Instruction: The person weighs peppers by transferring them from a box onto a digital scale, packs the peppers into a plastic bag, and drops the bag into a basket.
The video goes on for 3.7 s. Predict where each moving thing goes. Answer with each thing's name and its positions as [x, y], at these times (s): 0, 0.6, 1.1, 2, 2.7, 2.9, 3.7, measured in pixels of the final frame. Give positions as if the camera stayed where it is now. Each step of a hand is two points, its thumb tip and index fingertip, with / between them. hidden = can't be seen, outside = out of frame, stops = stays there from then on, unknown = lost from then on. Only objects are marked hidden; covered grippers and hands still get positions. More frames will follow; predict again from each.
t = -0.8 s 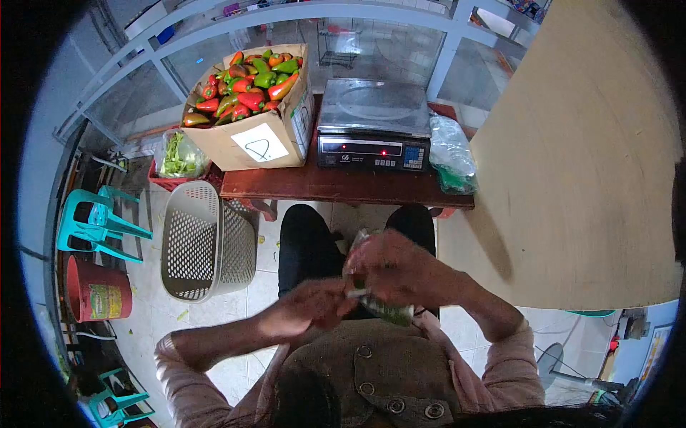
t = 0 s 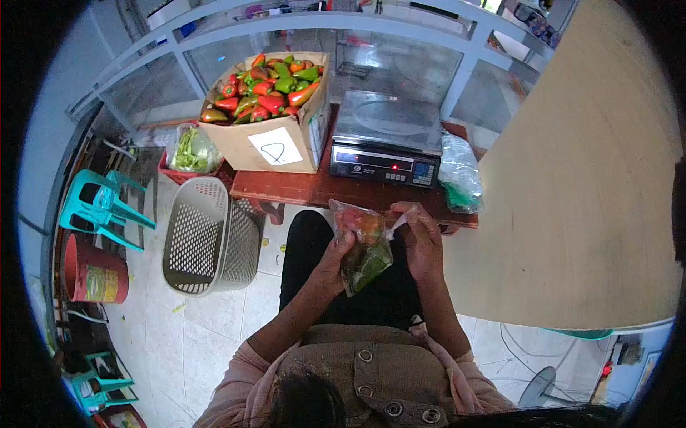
clear plastic bag of peppers: [361, 248] [370, 242] [374, 237] [241, 254] [271, 288] [279, 283] [266, 277]
beige perforated plastic basket: [211, 238] [211, 238] [205, 252] [237, 273] stops
left hand: [349, 232]/[364, 224] [233, 215]/[221, 213] [235, 280]/[229, 280] [236, 247]/[242, 239] [272, 282]/[272, 279] [281, 282]/[278, 281] [267, 291]/[268, 289]
right hand: [410, 217]/[400, 208] [385, 229]/[371, 212] [387, 222]/[373, 211] [242, 259]/[250, 240] [451, 247]/[451, 249] [456, 254]/[455, 255] [466, 192]/[472, 194]

